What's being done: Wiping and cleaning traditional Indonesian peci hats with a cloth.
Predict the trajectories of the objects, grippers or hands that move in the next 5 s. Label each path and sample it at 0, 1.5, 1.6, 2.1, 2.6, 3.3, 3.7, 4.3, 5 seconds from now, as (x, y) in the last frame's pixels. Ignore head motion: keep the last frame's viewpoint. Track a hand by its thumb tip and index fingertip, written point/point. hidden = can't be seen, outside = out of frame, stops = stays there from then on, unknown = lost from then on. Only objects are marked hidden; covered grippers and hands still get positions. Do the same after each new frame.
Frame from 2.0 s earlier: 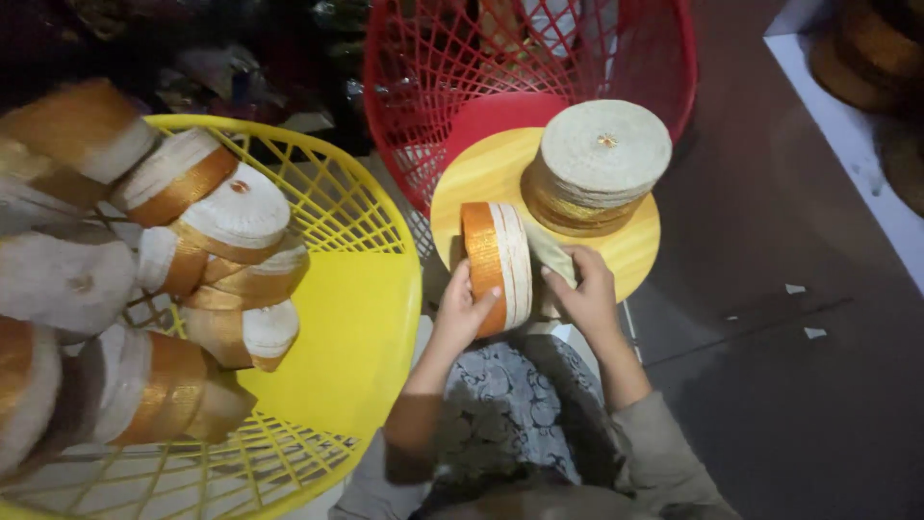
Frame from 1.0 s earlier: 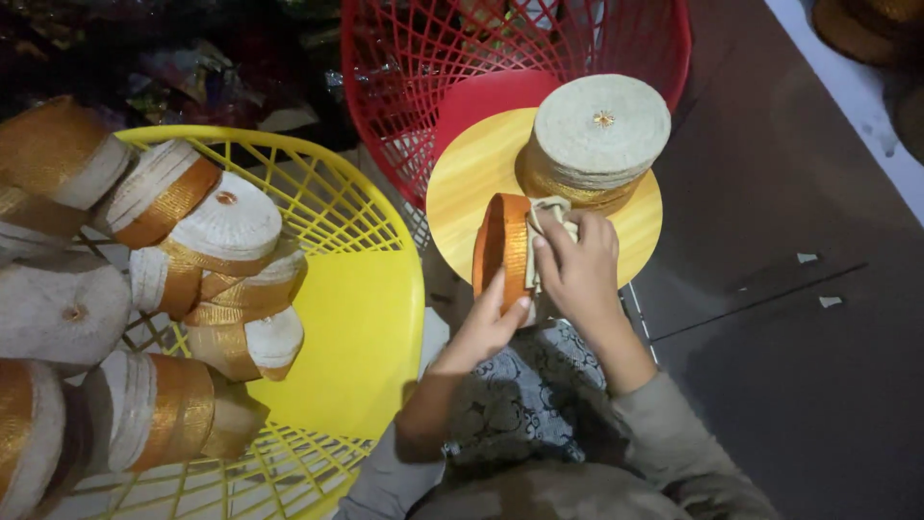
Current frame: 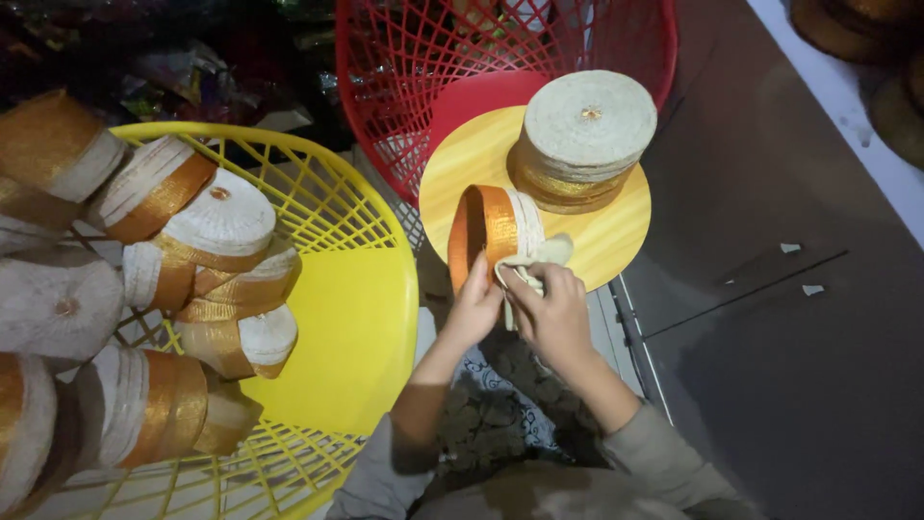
white peci hat with orange-gold band: (497, 238) (502, 245) (507, 251) (501, 267) (502, 283) (502, 309) (491, 296) (492, 312) (500, 274)
cream wiping cloth: (531, 267) (531, 275) (539, 269) (539, 273) (529, 288) (536, 284) (533, 275) (529, 292) (550, 280)
left hand: (505, 277)/(502, 244) (509, 295)/(505, 258) (508, 299)/(505, 266) (518, 305)/(508, 265) (509, 306)/(489, 262) (514, 324)/(494, 275) (509, 332)/(501, 280) (513, 314)/(500, 264) (521, 323)/(510, 275)
right hand: (511, 296)/(504, 267) (533, 305)/(513, 277) (541, 294)/(525, 269) (543, 297)/(525, 275) (530, 315)/(511, 287) (518, 325)/(520, 282) (520, 303)/(516, 269) (525, 323)/(512, 293) (542, 305)/(535, 276)

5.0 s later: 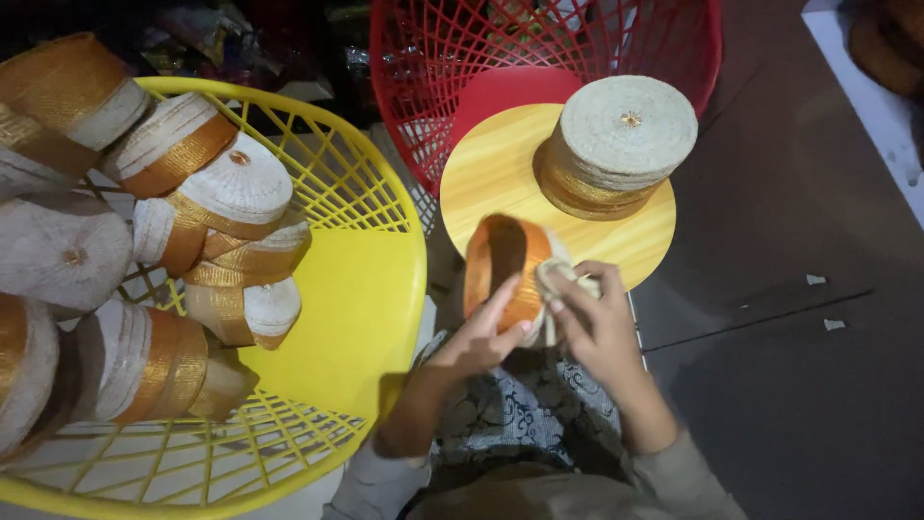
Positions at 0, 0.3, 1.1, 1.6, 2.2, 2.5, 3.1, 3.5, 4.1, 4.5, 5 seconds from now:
white peci hat with orange-gold band: (513, 274) (524, 295) (520, 284) (539, 254) (533, 270) (536, 282) (533, 309) (538, 340) (547, 343) (544, 343) (559, 293)
cream wiping cloth: (563, 286) (576, 279) (544, 300) (556, 296) (556, 300) (587, 282) (598, 299) (591, 375) (618, 374) (582, 393) (575, 385)
left hand: (529, 326)/(522, 276) (540, 336)/(529, 286) (532, 334)/(533, 284) (531, 322)/(532, 278) (526, 327)/(520, 282) (531, 339)/(530, 298) (540, 355)/(532, 307) (547, 399)/(542, 348) (553, 413)/(551, 366) (551, 407)/(552, 362) (539, 384)/(548, 347)
right hand: (553, 309)/(549, 280) (568, 298)/(567, 269) (536, 327)/(527, 298) (548, 324)/(537, 297) (551, 327)/(538, 297) (574, 301)/(572, 271) (587, 326)/(584, 297) (586, 405)/(570, 371) (598, 397)/(598, 366) (572, 416)/(565, 392) (569, 408)/(560, 381)

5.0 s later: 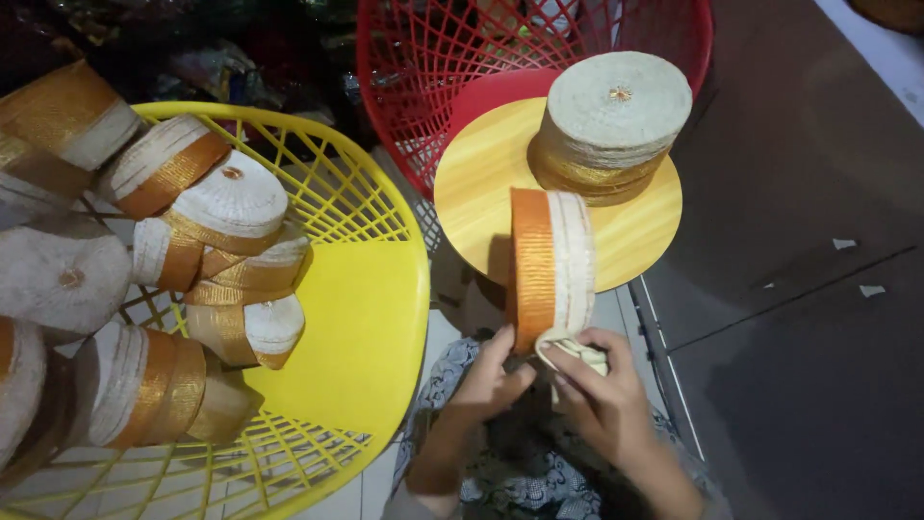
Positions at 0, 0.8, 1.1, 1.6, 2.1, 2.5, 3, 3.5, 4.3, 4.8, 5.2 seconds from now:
white peci hat with orange-gold band: (550, 269) (544, 295) (547, 321) (540, 342) (523, 332) (530, 344) (519, 341) (526, 296) (535, 328) (535, 328) (519, 322)
cream wiping cloth: (570, 355) (573, 342) (610, 308) (586, 332) (542, 361) (579, 335) (571, 333) (557, 354) (580, 327) (586, 325) (549, 351)
left hand: (537, 363)/(544, 326) (535, 350)/(532, 310) (552, 393)/(539, 355) (551, 390)/(536, 339) (528, 376)/(523, 329) (540, 389)/(533, 344) (527, 388)/(522, 338) (529, 369)/(530, 329) (533, 404)/(539, 372) (529, 390)/(529, 357) (526, 384)/(524, 341)
right hand: (566, 381)/(553, 351) (564, 369)/(553, 338) (595, 334)/(591, 303) (575, 361)/(564, 335) (536, 393)/(522, 362) (571, 356)/(563, 328) (563, 362)/(550, 334) (549, 381)/(534, 352) (573, 356)/(561, 333) (575, 350)/(564, 328) (542, 374)/(530, 353)

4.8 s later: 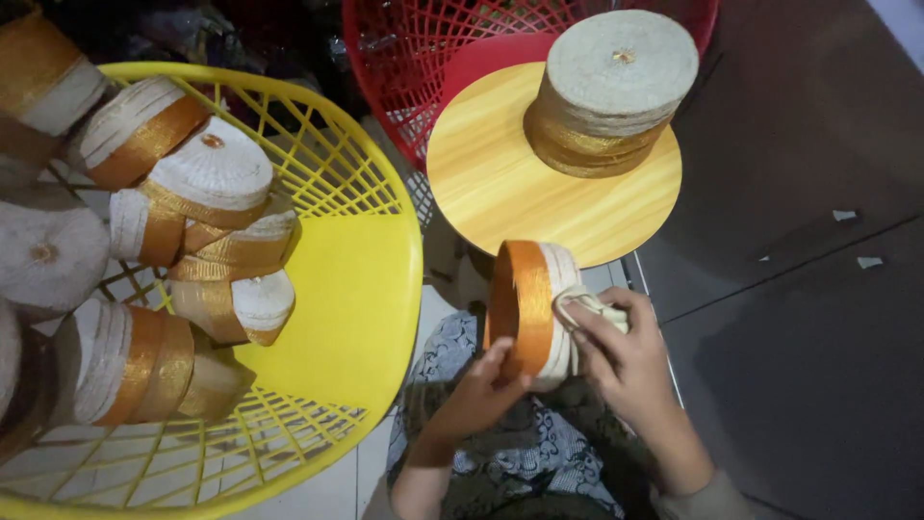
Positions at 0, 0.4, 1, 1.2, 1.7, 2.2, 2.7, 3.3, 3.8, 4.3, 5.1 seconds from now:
white peci hat with orange-gold band: (534, 315) (518, 309) (527, 319) (535, 327) (525, 315) (523, 311) (526, 302) (522, 290) (506, 291) (526, 299) (526, 296)
cream wiping cloth: (589, 312) (551, 338) (575, 331) (600, 314) (588, 325) (577, 333) (582, 324) (550, 333) (552, 317) (549, 313) (581, 285)
left hand: (528, 377)/(527, 344) (526, 371)/(523, 328) (530, 370)/(534, 334) (545, 385)/(542, 345) (538, 372)/(540, 338) (539, 351)/(539, 313) (533, 349)/(532, 313) (472, 317)/(447, 288) (486, 318)/(427, 280) (506, 327)/(450, 284) (506, 324)/(456, 281)
right hand: (578, 338)/(566, 315) (544, 362)/(532, 341) (567, 360)/(554, 334) (589, 339)/(583, 309) (576, 355)/(568, 331) (568, 357)/(557, 333) (574, 345)/(564, 321) (544, 361)/(531, 336) (543, 341)/(530, 316) (542, 334)/(526, 313) (568, 307)/(564, 274)

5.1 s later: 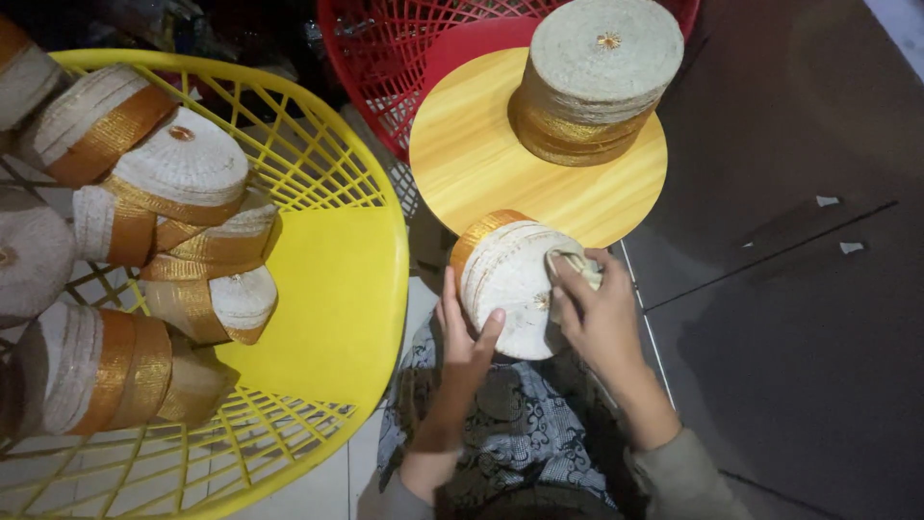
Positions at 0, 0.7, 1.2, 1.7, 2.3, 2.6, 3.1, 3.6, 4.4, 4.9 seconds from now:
white peci hat with orange-gold band: (518, 283) (518, 286) (524, 290) (513, 292) (526, 289) (517, 285) (520, 250) (523, 234) (497, 209) (490, 210)
cream wiping cloth: (573, 270) (567, 270) (576, 273) (579, 275) (561, 278) (556, 265) (523, 267) (519, 259) (511, 240) (513, 248)
left hand: (498, 312)/(446, 269) (500, 318)/(449, 275) (509, 325)/(460, 279) (486, 314)/(445, 281) (514, 343)/(457, 275) (524, 347)/(472, 294) (510, 320)/(460, 273) (506, 284)/(464, 243) (497, 270)/(446, 232) (477, 258)/(436, 223)
right hand: (561, 293)/(556, 260) (562, 297)/(551, 257) (573, 305)/(558, 264) (570, 300)/(563, 266) (560, 311)/(541, 277) (550, 291)/(541, 255) (526, 302)/(505, 266) (521, 287)/(504, 257) (521, 267)/(497, 239) (518, 275)/(497, 249)

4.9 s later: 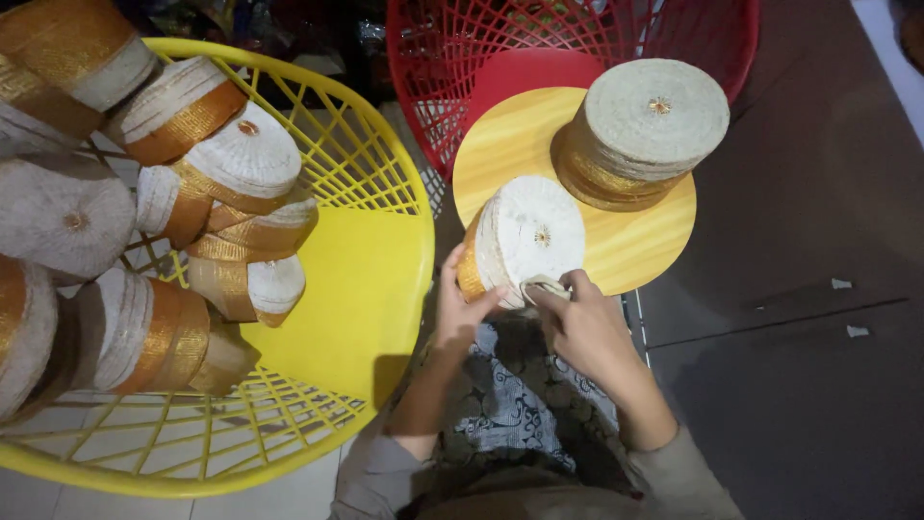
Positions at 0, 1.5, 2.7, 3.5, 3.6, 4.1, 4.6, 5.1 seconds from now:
white peci hat with orange-gold band: (523, 243) (502, 226) (515, 233) (511, 242) (511, 239) (509, 242) (492, 244) (493, 233)
cream wiping cloth: (544, 290) (568, 262) (537, 282) (574, 266) (552, 273) (541, 274) (578, 265) (541, 283)
left hand: (504, 289)/(468, 246) (494, 276)/(446, 235) (506, 281)/(502, 256) (473, 261)/(473, 243) (509, 274)/(507, 254) (507, 275)/(507, 255) (453, 255)/(425, 226) (489, 261)/(473, 231)
right hand: (545, 317)/(528, 288) (564, 290)/(554, 257) (535, 309)/(521, 275) (574, 292)/(555, 255) (563, 302)/(536, 265) (549, 308)/(525, 271) (576, 296)/(562, 255) (543, 313)/(526, 276)

